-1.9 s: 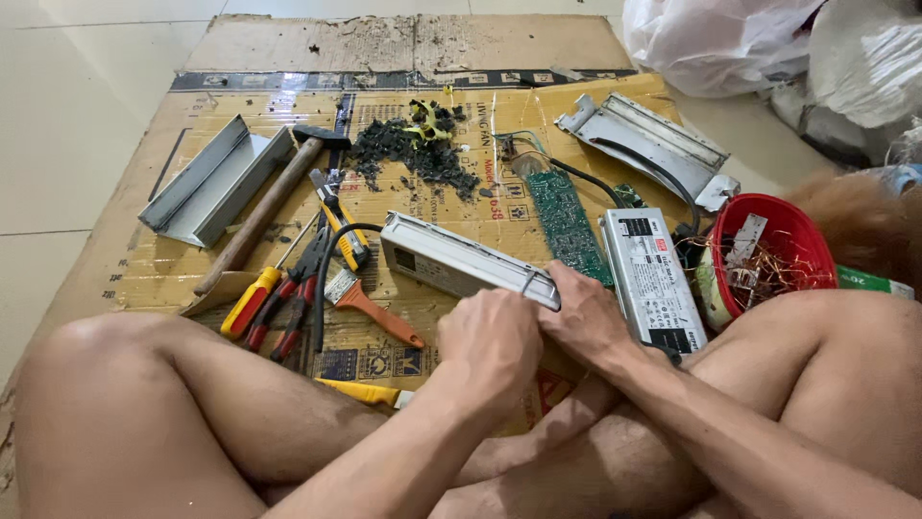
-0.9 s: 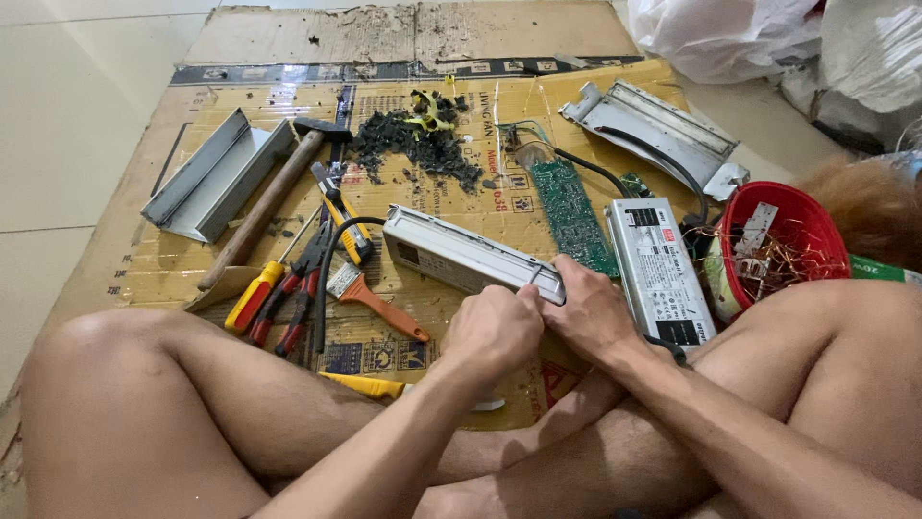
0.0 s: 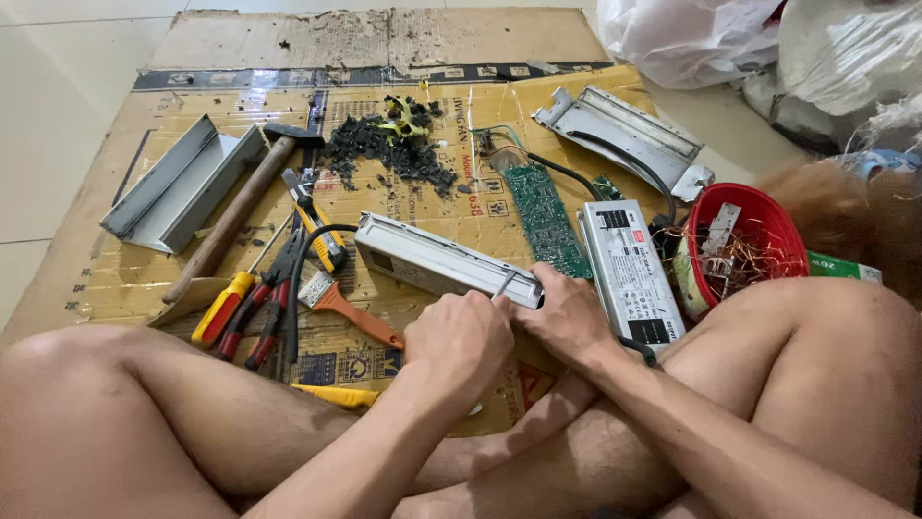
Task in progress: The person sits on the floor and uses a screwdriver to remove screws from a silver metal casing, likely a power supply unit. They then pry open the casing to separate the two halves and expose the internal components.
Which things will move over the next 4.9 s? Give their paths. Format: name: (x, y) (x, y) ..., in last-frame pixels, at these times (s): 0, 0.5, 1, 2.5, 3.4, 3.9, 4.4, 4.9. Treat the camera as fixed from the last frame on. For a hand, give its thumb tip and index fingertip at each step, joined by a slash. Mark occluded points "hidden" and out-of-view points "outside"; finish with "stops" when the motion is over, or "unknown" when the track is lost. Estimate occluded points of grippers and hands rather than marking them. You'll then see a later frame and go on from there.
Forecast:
silver power supply with black cables: (448, 265) (444, 268) (449, 265) (446, 267) (437, 283) (437, 303) (438, 303) (445, 301)
wooden-handled screwdriver: (496, 297) (497, 301) (500, 298) (433, 306) (459, 308) (462, 318) (463, 327) (474, 317)
left hand: (506, 295)/(475, 334) (500, 300)/(470, 329) (516, 308)/(504, 354) (451, 301)/(431, 327) (465, 312)/(449, 332) (466, 321)/(443, 335) (470, 335)/(447, 351) (450, 340)/(454, 349)
right hand: (500, 310)/(518, 291) (507, 308)/(523, 290) (509, 307)/(529, 292) (490, 267)/(497, 280) (484, 309)/(485, 273) (491, 290)/(495, 293) (496, 278)/(499, 286) (496, 322)/(523, 272)

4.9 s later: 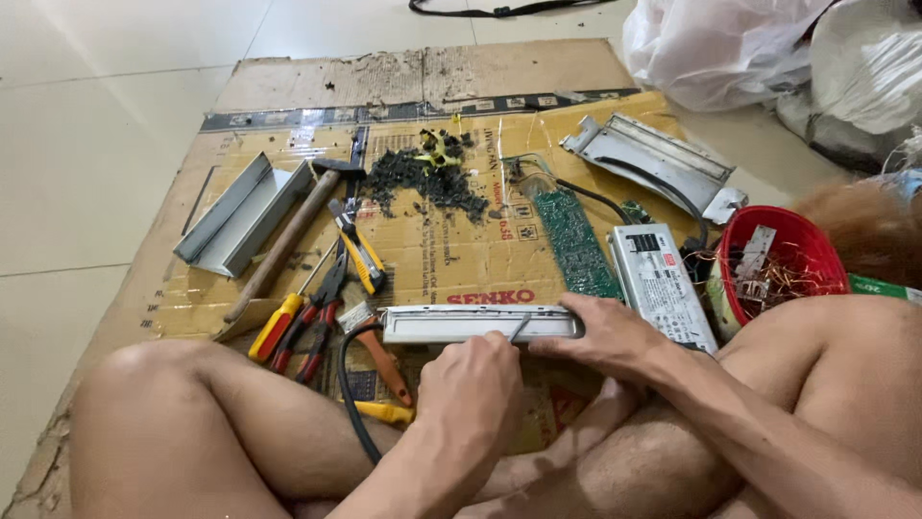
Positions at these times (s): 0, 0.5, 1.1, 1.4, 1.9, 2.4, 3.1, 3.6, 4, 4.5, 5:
silver power supply with black cables: (481, 324) (482, 310) (483, 305) (483, 304) (484, 302) stops
wooden-handled screwdriver: (510, 340) (519, 333) (518, 334) (523, 332) stops
left hand: (488, 362)/(491, 371) (521, 363)/(517, 377) (516, 345)/(504, 377) (533, 336)/(520, 366) (527, 343)/(506, 366) (540, 338)/(547, 378) (536, 323)/(532, 367) (523, 330)/(508, 361) (518, 334)/(529, 381) (528, 321)/(526, 370) (528, 328)/(505, 361)
right hand: (531, 346)/(556, 298) (538, 332)/(560, 331) (525, 340)/(550, 325) (537, 330)/(548, 311) (526, 348)/(557, 335) (531, 345)/(561, 330) stops

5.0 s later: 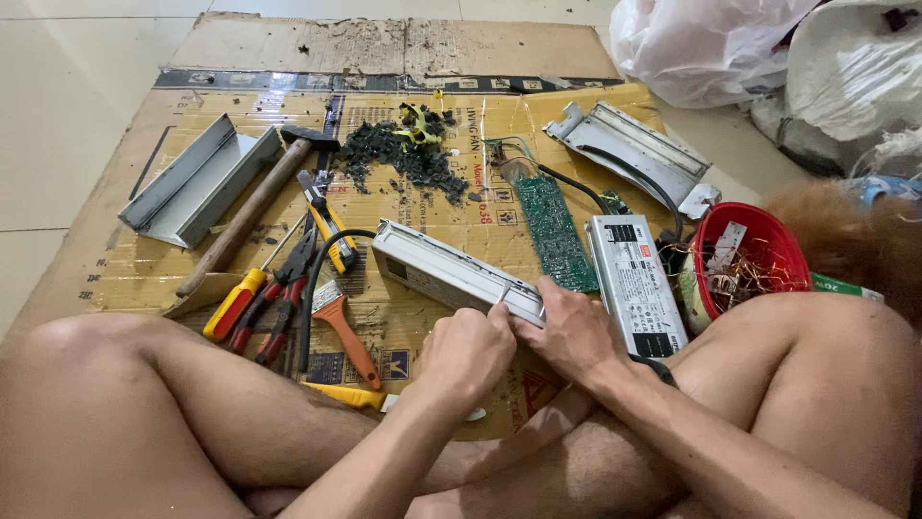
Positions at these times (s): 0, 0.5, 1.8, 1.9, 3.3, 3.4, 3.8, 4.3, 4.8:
wooden-handled screwdriver: (496, 306) (489, 316) (511, 332) (467, 334) (436, 373) stops
orange-handled paintbrush: (346, 333) (346, 333) (346, 333) (346, 333) (505, 243) (450, 221) (399, 305) (374, 355) (385, 311)
left hand: (504, 308)/(477, 342) (498, 321)/(470, 350) (511, 324)/(485, 362) (471, 331)/(450, 369) (541, 250)/(539, 273) (462, 223)/(464, 238) (407, 326)/(413, 307) (370, 364)/(368, 367) (453, 397)/(416, 372)
right hand: (511, 322)/(539, 308) (519, 299)/(532, 309) (518, 312)/(540, 313) (508, 317)/(539, 309) (519, 341)/(551, 321) (532, 340)/(555, 319) (529, 335)/(554, 325) (525, 335)/(552, 319) (525, 335)/(556, 317)

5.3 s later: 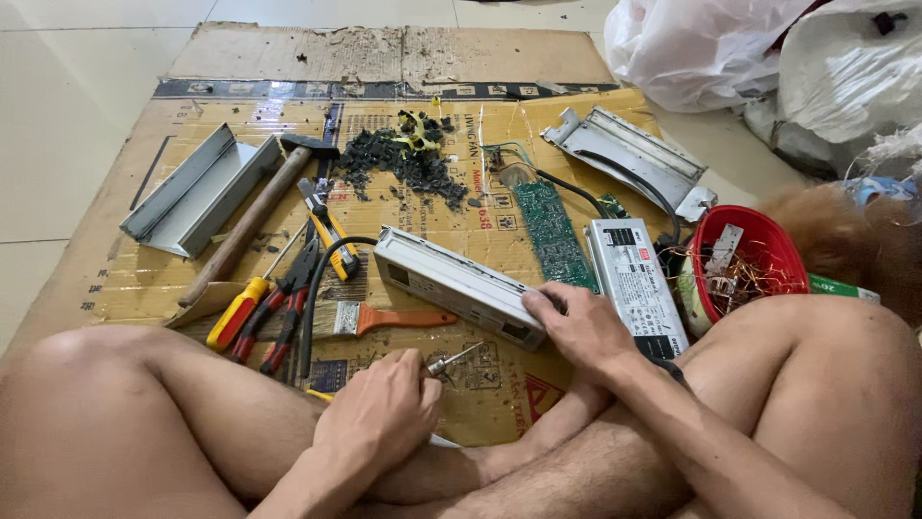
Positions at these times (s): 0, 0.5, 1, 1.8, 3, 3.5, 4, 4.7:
silver power supply with black cables: (462, 285) (465, 286) (459, 278) (468, 304) (464, 296) (469, 297) (470, 290) (470, 285)
wooden-handled screwdriver: (432, 369) (432, 372) (430, 352) (441, 357) (490, 332) (501, 316) (511, 310) (502, 313)
left hand: (428, 379)/(412, 395) (427, 382)/(409, 400) (429, 361)/(416, 382) (446, 364)/(420, 388) (488, 340)/(480, 339) (492, 324)/(488, 327) (501, 325)/(500, 324) (503, 328)/(486, 334)
right hand: (525, 294)/(526, 304) (527, 291)/(528, 298) (490, 323)/(515, 272) (505, 327)/(533, 314) (505, 321)/(522, 303) (514, 330)/(536, 314) stops

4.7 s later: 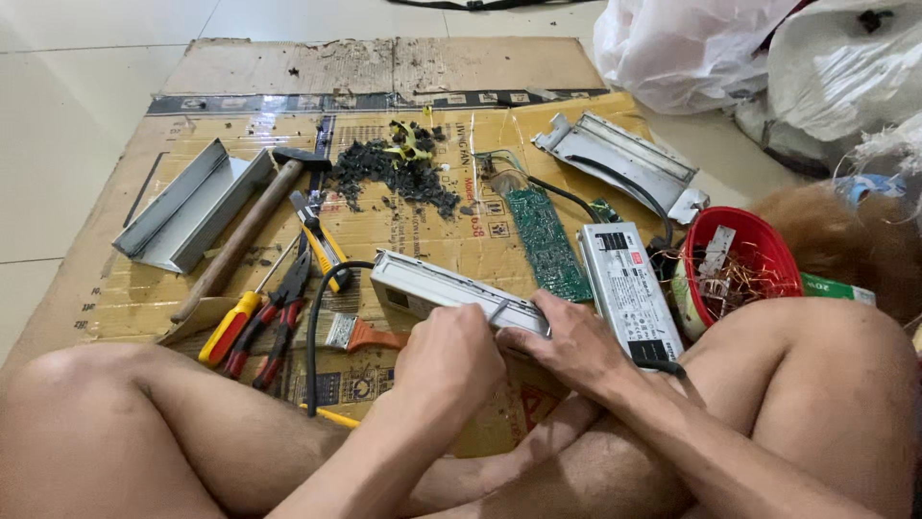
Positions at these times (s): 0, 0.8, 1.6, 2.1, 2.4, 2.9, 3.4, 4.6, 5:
wooden-handled screwdriver: (487, 323) (494, 322) (491, 322) (507, 323) (508, 324) (508, 328) (494, 321) stops
left hand: (491, 337)/(475, 344) (494, 328)/(474, 354) (492, 323)/(488, 371) (520, 335)/(487, 357) (515, 330)/(485, 356) (519, 332)/(502, 376) (500, 323)/(474, 358) stops

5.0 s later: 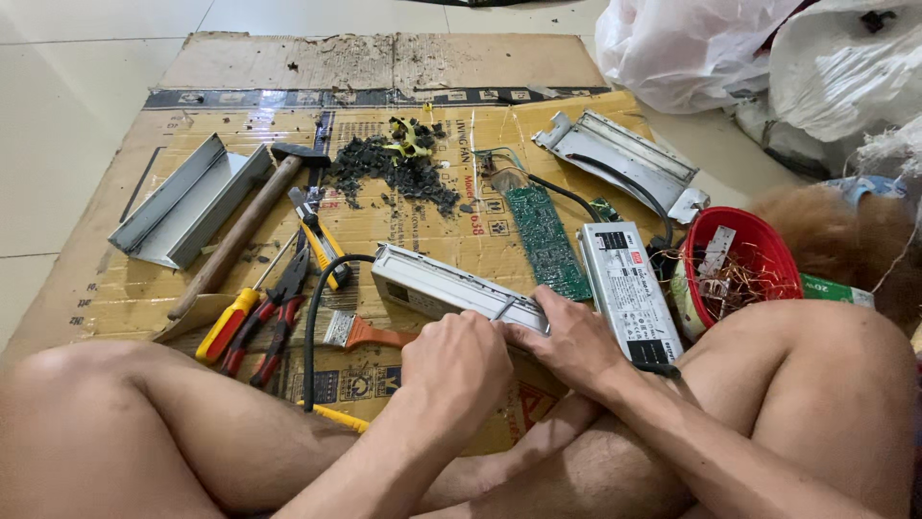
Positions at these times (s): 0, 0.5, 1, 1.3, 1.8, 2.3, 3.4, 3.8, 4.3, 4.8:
left hand: (499, 327)/(471, 353) (500, 315)/(500, 365) (500, 315)/(479, 350) (503, 326)/(496, 370) (484, 314)/(454, 352) (491, 316)/(468, 341) (483, 307)/(463, 347) (489, 321)/(469, 360) (474, 314)/(459, 343) (478, 310)/(454, 337)

